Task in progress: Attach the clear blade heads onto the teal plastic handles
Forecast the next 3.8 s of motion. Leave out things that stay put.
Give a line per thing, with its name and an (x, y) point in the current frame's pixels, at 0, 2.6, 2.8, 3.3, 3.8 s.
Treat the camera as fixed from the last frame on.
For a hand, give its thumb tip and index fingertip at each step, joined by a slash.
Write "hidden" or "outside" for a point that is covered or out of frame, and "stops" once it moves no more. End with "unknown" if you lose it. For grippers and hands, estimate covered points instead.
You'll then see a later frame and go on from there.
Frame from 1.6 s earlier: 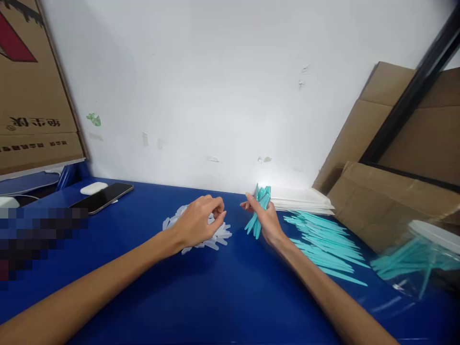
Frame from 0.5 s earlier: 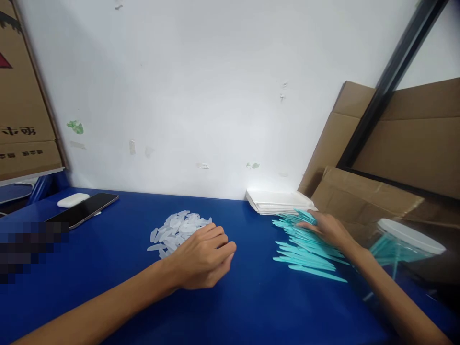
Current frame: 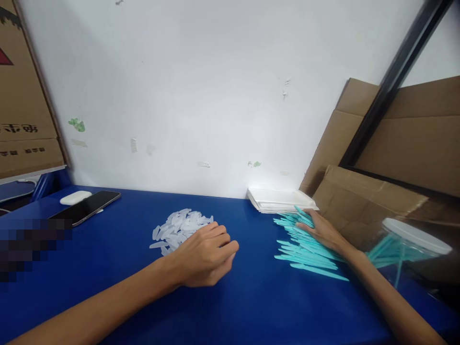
pile of teal plastic handles: (308, 246) (246, 234) (249, 235) (261, 237) (263, 236)
left hand: (232, 251)/(229, 260) (287, 262)/(275, 221) (286, 261)/(278, 221) (287, 260)/(277, 223) (288, 260)/(272, 227)

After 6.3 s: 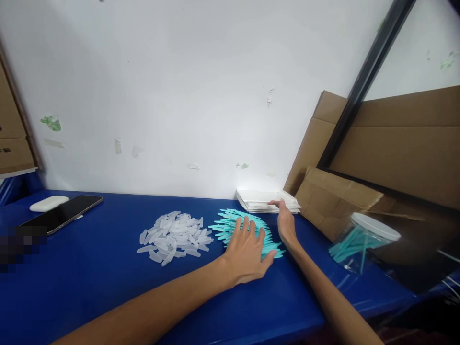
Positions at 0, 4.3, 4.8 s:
pile of teal plastic handles: (246, 233) (223, 160) (223, 160)

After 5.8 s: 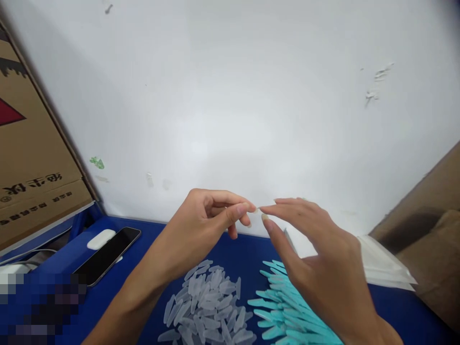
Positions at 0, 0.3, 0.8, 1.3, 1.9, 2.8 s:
left hand: (254, 204)/(259, 214) (254, 205)/(257, 219) (257, 209)/(261, 226) (261, 212)/(263, 230) (263, 214)/(266, 233) (277, 231)/(257, 169)
right hand: (271, 222)/(263, 211) (268, 225)/(261, 217) (266, 227)/(260, 219) (267, 227)/(262, 222) (269, 228)/(263, 226) (254, 317)/(243, 239)

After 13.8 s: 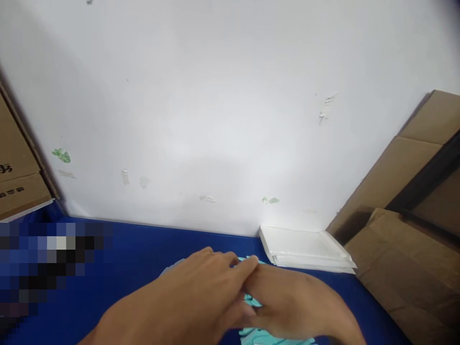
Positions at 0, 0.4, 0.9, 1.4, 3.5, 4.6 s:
left hand: (236, 309)/(258, 275) (234, 234)/(237, 244) (225, 226)/(237, 235) (233, 231)/(235, 230) outside outside
right hand: (236, 321)/(236, 310) (254, 266)/(241, 255) (254, 272)/(240, 259) (260, 268)/(245, 257) unknown

